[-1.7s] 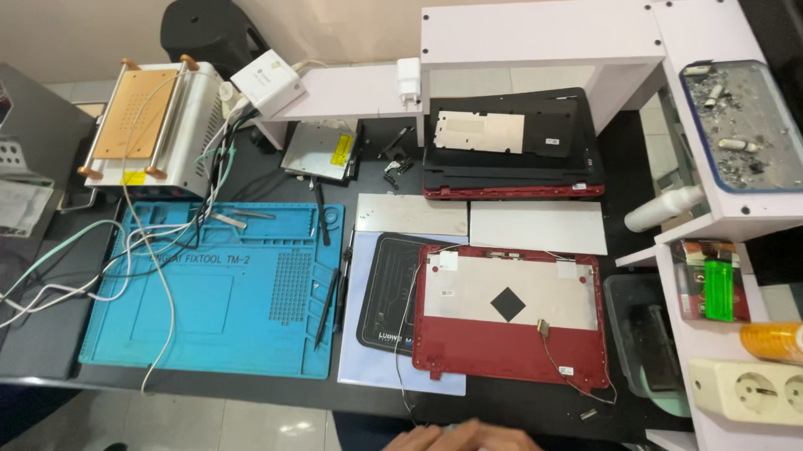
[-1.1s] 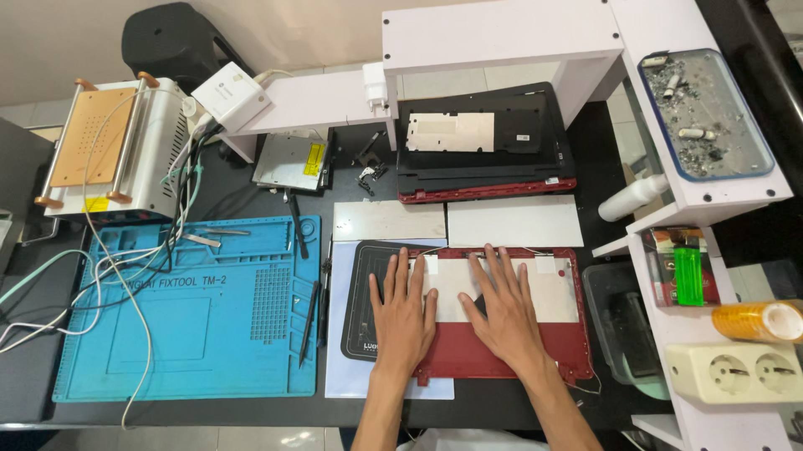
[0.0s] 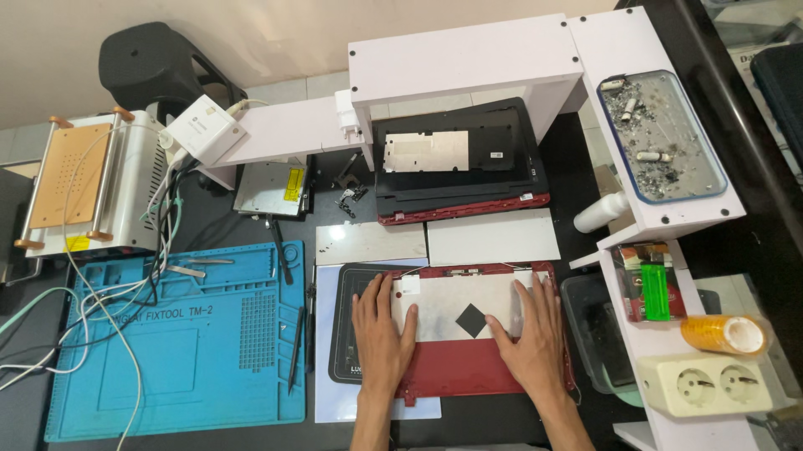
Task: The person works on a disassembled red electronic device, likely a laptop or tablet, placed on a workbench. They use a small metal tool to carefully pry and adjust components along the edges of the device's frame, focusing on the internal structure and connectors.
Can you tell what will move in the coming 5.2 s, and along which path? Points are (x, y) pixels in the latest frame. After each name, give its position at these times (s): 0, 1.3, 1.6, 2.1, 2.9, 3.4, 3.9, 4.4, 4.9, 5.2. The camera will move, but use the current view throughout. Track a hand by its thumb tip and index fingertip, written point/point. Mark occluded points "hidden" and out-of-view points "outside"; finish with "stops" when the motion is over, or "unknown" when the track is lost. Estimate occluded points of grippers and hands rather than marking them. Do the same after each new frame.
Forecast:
left hand: (412, 306)/(387, 277) (382, 302)/(380, 300) (379, 302)/(376, 301) (378, 301)/(371, 293) (447, 264)/(448, 261) (449, 267)/(448, 263) (458, 267)/(459, 256) (460, 262)/(458, 254) (434, 268)/(433, 255) (433, 267)/(430, 255)
right hand: (489, 318)/(519, 278) (485, 317)/(510, 282) (484, 317)/(509, 282) (497, 302)/(513, 274) (501, 266)/(500, 262) (502, 266)/(503, 258) (519, 265)/(514, 249) (520, 263)/(514, 254) stops

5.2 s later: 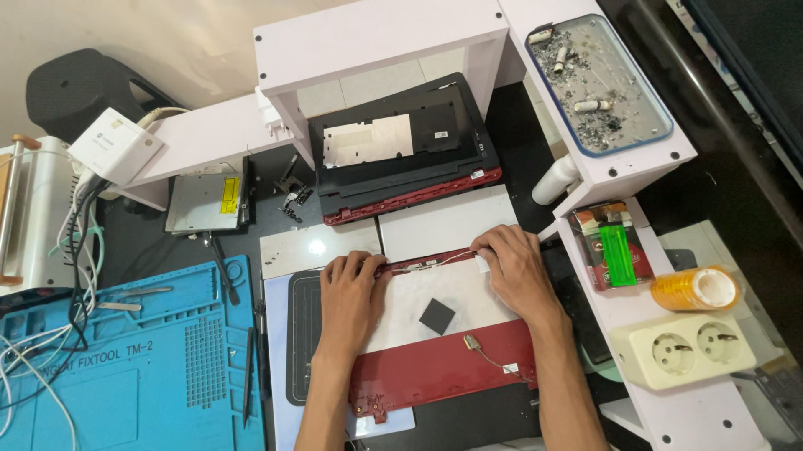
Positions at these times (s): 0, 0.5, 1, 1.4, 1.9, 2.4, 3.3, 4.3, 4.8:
red laptop screen back cover: (438, 330) (436, 326) (433, 325) (429, 304) (427, 296) (428, 289) (420, 296) stops
left hand: (386, 275)/(382, 262) (384, 270)/(380, 262) (376, 267)/(376, 262) (370, 248)/(372, 244) (413, 238)/(411, 222) (425, 232)/(426, 227) (429, 236)/(431, 228) (429, 243)/(435, 232) (431, 247)/(439, 236)
right hand: (483, 251)/(477, 250) (479, 253)/(472, 244) (479, 247)/(478, 245) (477, 229)/(477, 227) (468, 225)/(467, 222) (468, 222)/(467, 219) (464, 226)/(463, 222) (470, 228)/(466, 226) (468, 232)/(461, 231)

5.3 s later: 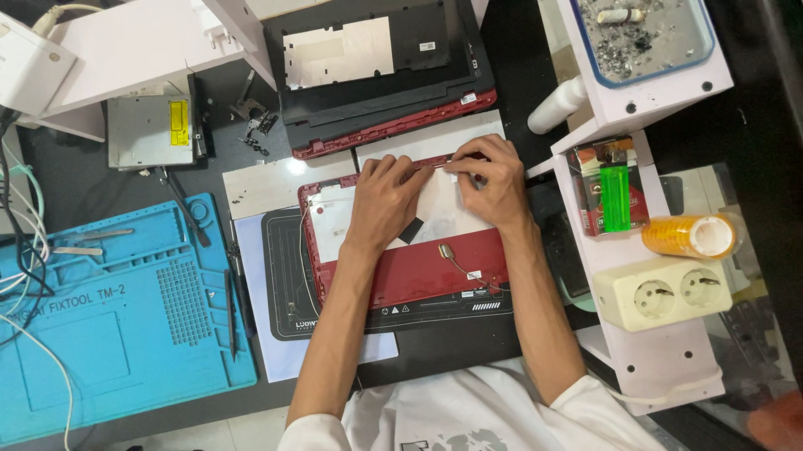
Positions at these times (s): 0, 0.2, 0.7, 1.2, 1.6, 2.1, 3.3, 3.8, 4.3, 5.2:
left hand: (418, 186)/(428, 171) (416, 183)/(425, 170) (418, 175)/(419, 171) (418, 173)/(419, 168) (416, 178)/(426, 165) (414, 174)/(417, 166) (400, 181)/(408, 175) (402, 182)/(414, 169) (408, 174)/(405, 171) (388, 178)/(392, 172)
right hand: (462, 173)/(448, 171) (463, 175)/(449, 172) (463, 179)/(447, 170) (460, 180)/(443, 168) (459, 183)/(441, 163) (457, 184)/(436, 167) (432, 173)/(422, 166) (432, 174)/(422, 166) (432, 174)/(422, 168) (428, 181)/(411, 177)

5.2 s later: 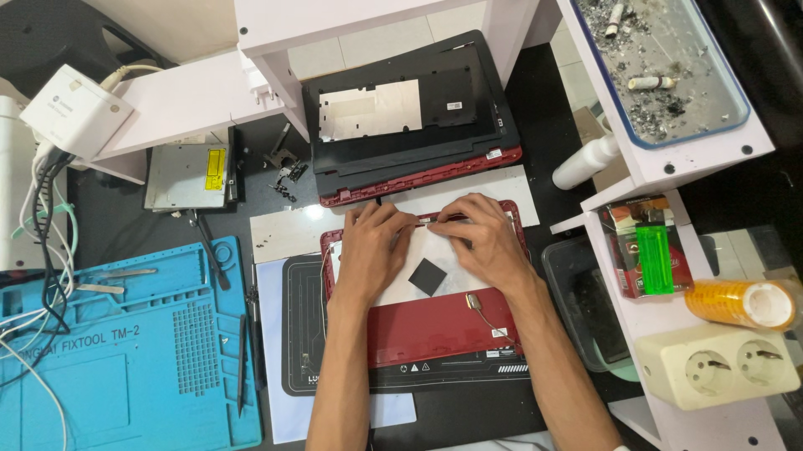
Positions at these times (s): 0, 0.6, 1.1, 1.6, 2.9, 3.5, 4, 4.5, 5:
left hand: (409, 229)/(413, 224) (411, 224)/(413, 221) (401, 231)/(408, 227) (400, 241)/(405, 233) (386, 236)/(391, 229) (378, 240)/(386, 231) (373, 238)/(380, 229) stops
right hand: (447, 233)/(431, 229) (449, 233)/(428, 228) (452, 236)/(425, 229) (449, 239)/(428, 228) (416, 237)/(407, 230) (416, 239)/(405, 231) (417, 241)/(405, 232) (417, 239)/(405, 229) (415, 239)/(399, 230)

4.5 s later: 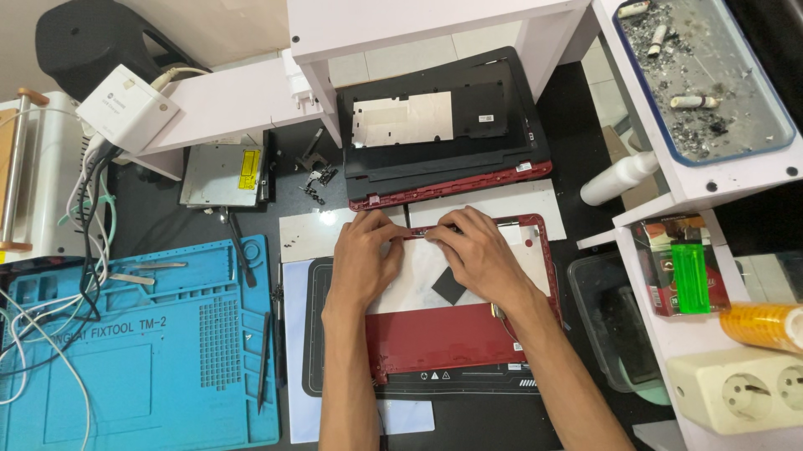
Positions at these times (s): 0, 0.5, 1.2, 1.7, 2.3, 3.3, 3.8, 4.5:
left hand: (396, 242)/(406, 234) (395, 241)/(402, 233) (392, 240)/(400, 235) (392, 236)/(401, 231) (388, 239)/(396, 234) (383, 244)/(390, 236) (372, 252)/(381, 242) (373, 246)/(377, 239)
right hand: (443, 246)/(431, 236) (440, 247)/(426, 236) (440, 250)/(426, 240) (439, 249)/(422, 240) (437, 249)/(420, 240) (437, 250)/(416, 236) (438, 251)/(415, 236) (435, 250)/(404, 241)

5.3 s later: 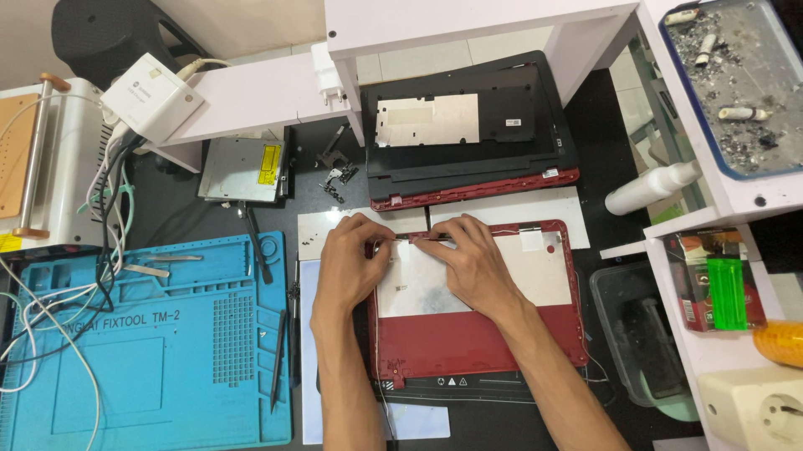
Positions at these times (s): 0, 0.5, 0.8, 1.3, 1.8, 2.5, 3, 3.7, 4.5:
left hand: (385, 246)/(390, 237) (376, 246)/(381, 236) (374, 245)/(381, 237) (371, 251)/(379, 240) (374, 251)/(375, 242) (374, 250)/(372, 241) (369, 248)/(366, 241) (367, 255)/(358, 253) (369, 249)/(360, 243)
right hand: (456, 256)/(421, 243) (447, 254)/(416, 239) (445, 259)/(408, 242) (428, 266)/(399, 241) (420, 263)/(392, 243) stops

